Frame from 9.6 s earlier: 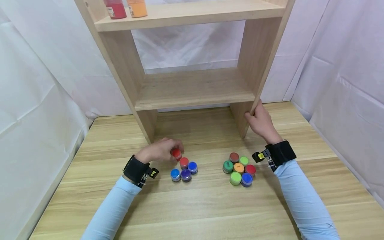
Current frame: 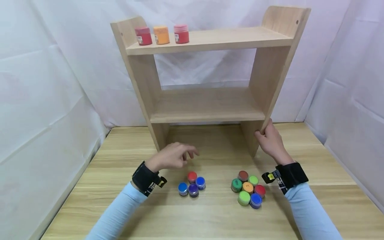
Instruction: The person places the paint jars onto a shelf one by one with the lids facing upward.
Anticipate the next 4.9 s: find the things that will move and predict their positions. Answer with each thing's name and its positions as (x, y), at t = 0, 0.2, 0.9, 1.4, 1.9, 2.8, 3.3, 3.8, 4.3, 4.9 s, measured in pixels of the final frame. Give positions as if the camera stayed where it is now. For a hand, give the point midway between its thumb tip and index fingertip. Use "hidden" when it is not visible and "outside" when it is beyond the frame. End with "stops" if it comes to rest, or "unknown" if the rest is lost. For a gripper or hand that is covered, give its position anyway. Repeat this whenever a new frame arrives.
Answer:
red paint jar: (192, 177) (192, 177) (192, 178) (192, 178) (193, 176) (194, 173) (195, 172) (196, 168) (197, 159) (195, 152)
left hand: (192, 160) (193, 168) (190, 178) (191, 181) (192, 180) (194, 177) (195, 175) (197, 171) (198, 161) (197, 154)

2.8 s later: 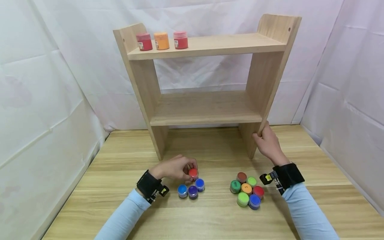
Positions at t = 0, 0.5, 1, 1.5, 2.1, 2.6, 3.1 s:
red paint jar: (193, 174) (194, 173) (195, 169) (196, 160) (195, 153) (195, 146) (198, 139)
left hand: (194, 178) (195, 177) (196, 172) (197, 163) (196, 155) (197, 149) (200, 140)

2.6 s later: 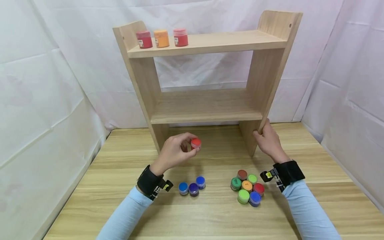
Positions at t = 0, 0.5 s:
red paint jar: (196, 144) (198, 137)
left hand: (197, 147) (200, 138)

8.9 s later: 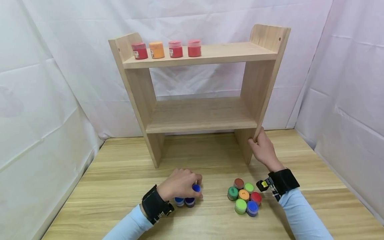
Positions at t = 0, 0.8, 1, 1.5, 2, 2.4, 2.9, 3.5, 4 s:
royal blue paint jar: (196, 189) (193, 180) (192, 179) (193, 177) (195, 172) (196, 169) (198, 166) (198, 154) (199, 143)
left hand: (201, 194) (196, 182) (195, 182) (195, 180) (198, 174) (198, 170) (200, 167) (199, 156) (199, 144)

